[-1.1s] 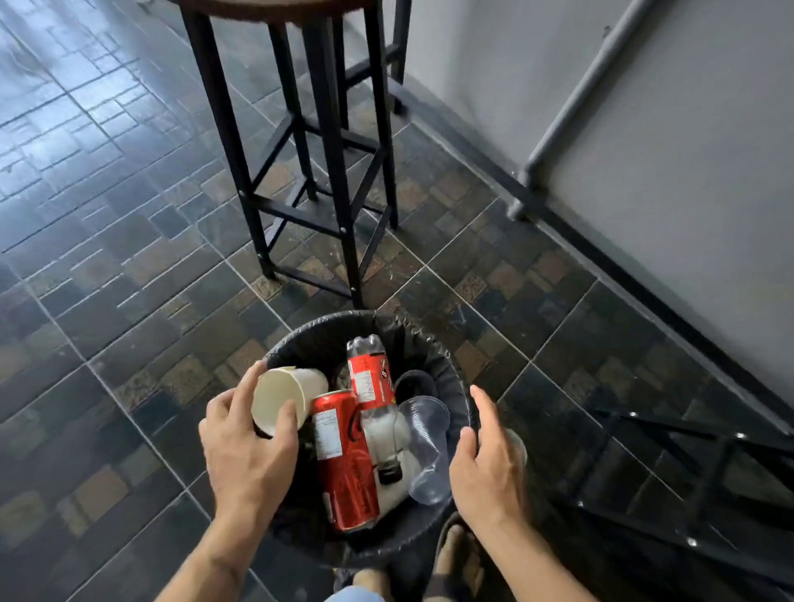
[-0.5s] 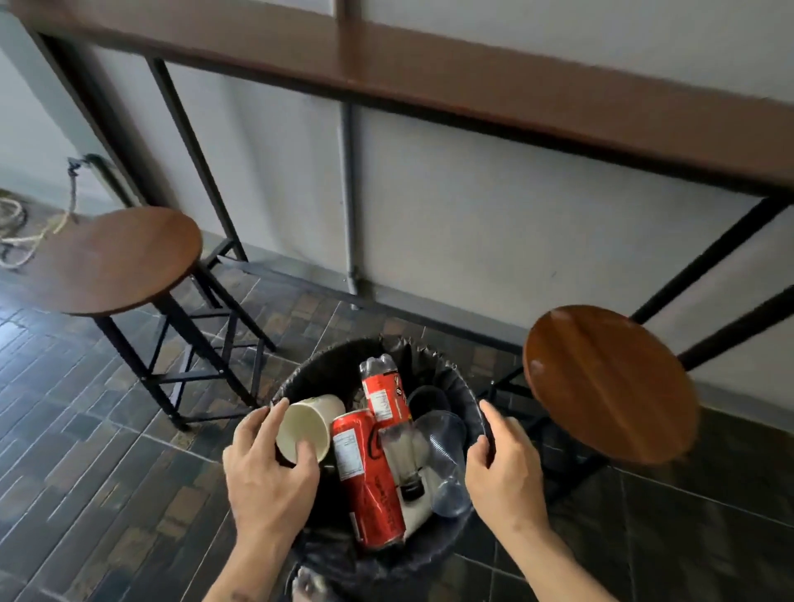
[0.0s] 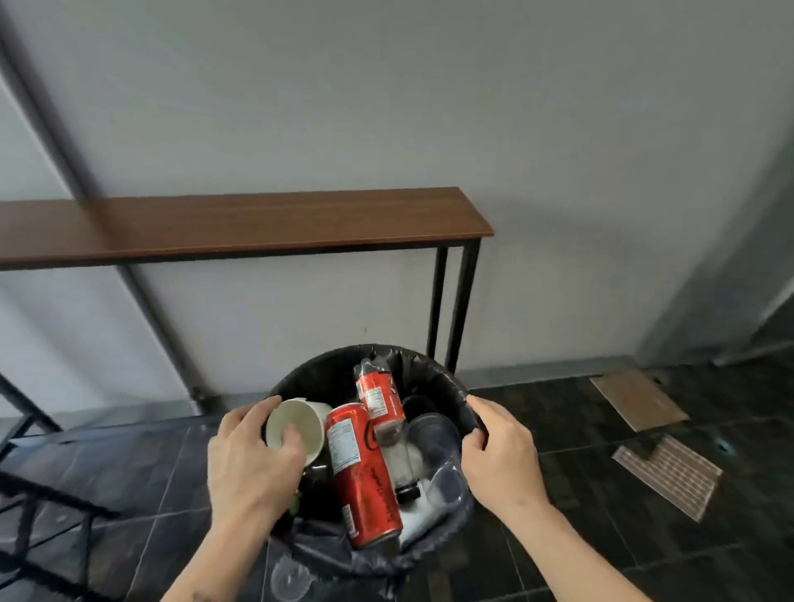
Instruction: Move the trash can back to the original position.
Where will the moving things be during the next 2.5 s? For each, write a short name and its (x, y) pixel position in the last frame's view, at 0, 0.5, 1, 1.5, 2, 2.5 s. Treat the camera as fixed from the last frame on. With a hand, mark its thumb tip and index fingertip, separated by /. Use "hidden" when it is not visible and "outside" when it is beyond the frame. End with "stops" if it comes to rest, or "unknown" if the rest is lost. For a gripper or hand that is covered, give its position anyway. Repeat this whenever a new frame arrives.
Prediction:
black-lined trash can filled with cans and cups: (375, 464) (555, 390) (594, 356) (548, 375) (502, 405) (494, 407)
left hand: (290, 428)/(284, 399) (493, 351)/(478, 328) (547, 332)/(535, 315) (512, 369)/(502, 355) (476, 406)/(468, 392) (471, 411)/(464, 398)
right hand: (473, 430)/(466, 394) (644, 381)/(642, 353) (663, 357)/(662, 338) (592, 376)/(586, 360) (538, 409)/(530, 389) (531, 411)/(520, 395)

